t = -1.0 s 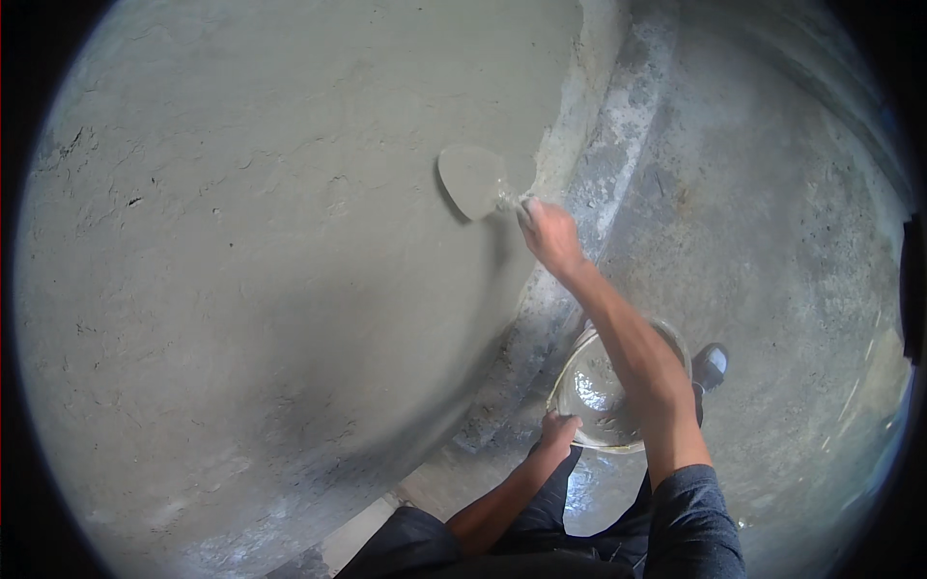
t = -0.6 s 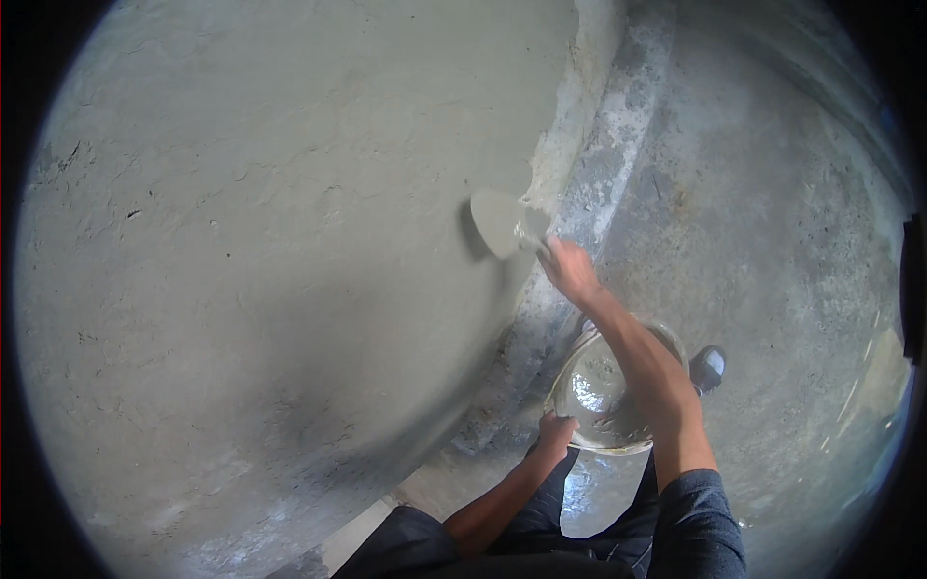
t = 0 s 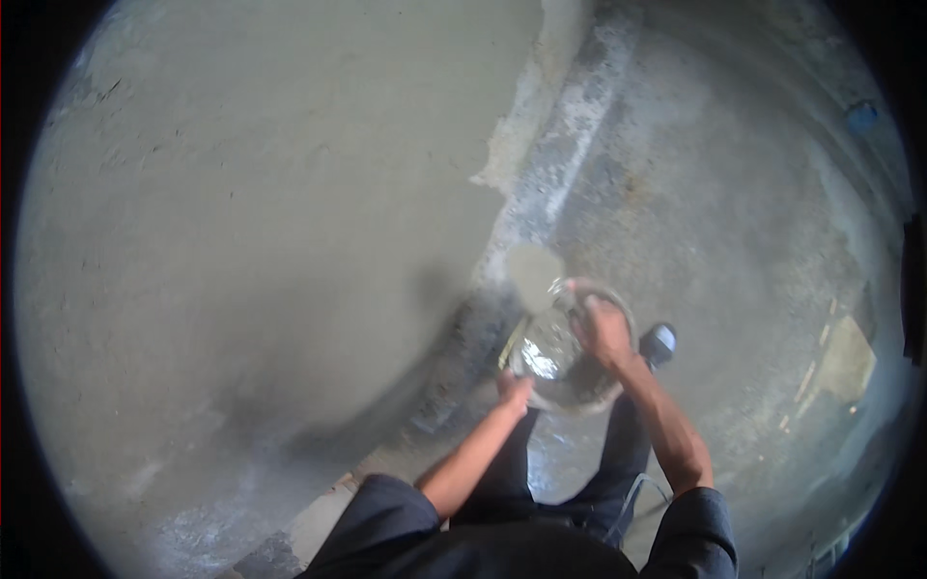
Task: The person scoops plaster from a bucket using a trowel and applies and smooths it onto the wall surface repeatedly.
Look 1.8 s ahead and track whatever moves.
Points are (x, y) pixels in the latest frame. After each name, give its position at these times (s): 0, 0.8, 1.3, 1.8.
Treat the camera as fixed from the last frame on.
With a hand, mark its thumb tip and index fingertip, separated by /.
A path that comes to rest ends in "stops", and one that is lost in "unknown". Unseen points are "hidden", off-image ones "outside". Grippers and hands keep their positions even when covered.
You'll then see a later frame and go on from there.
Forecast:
plaster-coated trowel: (547, 284) (629, 425) (587, 404) (540, 461)
plaster bucket: (568, 349) (556, 399) (500, 459) (509, 461)
left hand: (530, 382)/(522, 371) (489, 363)/(500, 331) (414, 443)/(420, 374) (450, 420)/(460, 350)
right hand: (574, 325)/(580, 306) (681, 462)/(682, 447) (646, 414)/(652, 398) (587, 456)/(565, 434)

